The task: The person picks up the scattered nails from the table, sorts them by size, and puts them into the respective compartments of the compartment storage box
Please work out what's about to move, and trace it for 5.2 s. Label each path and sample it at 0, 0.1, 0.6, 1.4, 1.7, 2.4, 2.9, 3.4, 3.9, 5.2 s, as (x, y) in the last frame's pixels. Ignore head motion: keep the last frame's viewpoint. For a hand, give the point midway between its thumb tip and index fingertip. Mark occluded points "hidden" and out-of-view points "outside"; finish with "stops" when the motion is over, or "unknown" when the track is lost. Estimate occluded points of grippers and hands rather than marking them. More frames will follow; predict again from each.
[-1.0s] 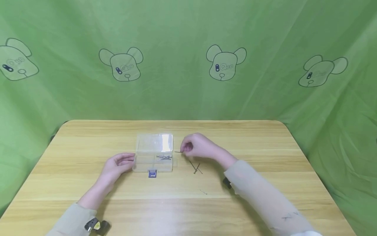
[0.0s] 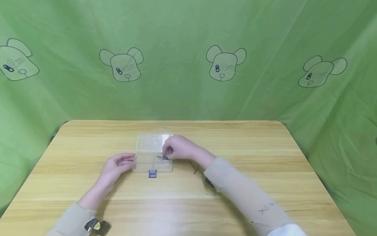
long dark nail: (196, 170) (196, 170) (196, 170) (196, 170) (196, 170) (197, 169) (197, 169) (199, 169) (201, 167) (177, 149)
right hand: (175, 155) (175, 155) (179, 154) (195, 157) (200, 160) (207, 166) (209, 166) (210, 167) (213, 165) (189, 147)

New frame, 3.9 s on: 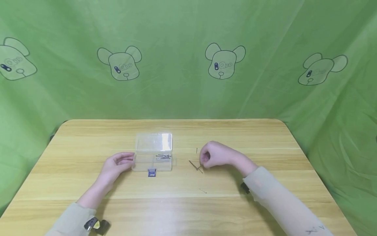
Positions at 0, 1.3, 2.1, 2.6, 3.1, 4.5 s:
long dark nail: (200, 166) (176, 148) (163, 154) hidden hidden hidden
long dark nail: (193, 165) (193, 165) (193, 165) (193, 165) (193, 165) (184, 153)
right hand: (212, 163) (189, 146) (174, 153) (182, 150) (199, 153) (197, 153)

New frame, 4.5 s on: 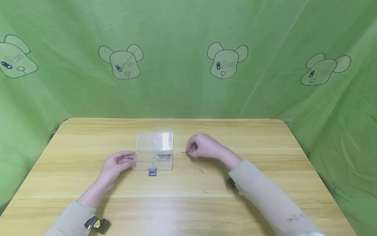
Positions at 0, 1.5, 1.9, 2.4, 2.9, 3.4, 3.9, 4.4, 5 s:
long dark nail: (186, 153) (161, 155) hidden hidden hidden hidden hidden hidden hidden
short thin nail: hidden hidden hidden (198, 150) (198, 150) (198, 149) (201, 151) (200, 152) (178, 151)
right hand: (198, 153) (173, 154) (178, 149) (192, 145) (202, 146) (205, 147) (209, 150) (210, 151) (190, 151)

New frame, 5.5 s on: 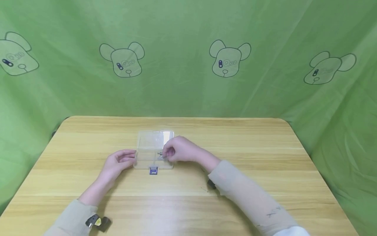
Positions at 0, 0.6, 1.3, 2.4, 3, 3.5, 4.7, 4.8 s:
short thin nail: (203, 169) (203, 169) (203, 169) (203, 169) (202, 168) (198, 163) (165, 161) (165, 161)
right hand: (176, 157) (176, 157) (198, 156) (212, 168) (213, 168) (209, 164) (176, 160) (176, 161)

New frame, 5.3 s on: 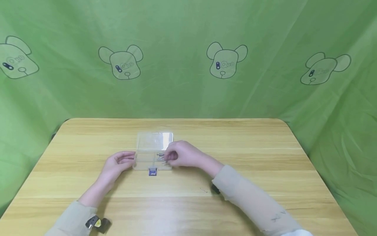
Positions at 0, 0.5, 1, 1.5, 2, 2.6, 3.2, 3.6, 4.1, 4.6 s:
short thin nail: (204, 191) (204, 191) (204, 191) (204, 191) (205, 190) (203, 190) (192, 179) (178, 167) (166, 162) (162, 162)
right hand: (177, 160) (188, 162) (205, 172) (213, 184) (214, 190) (214, 188) (203, 176) (189, 166) (176, 160) (172, 161)

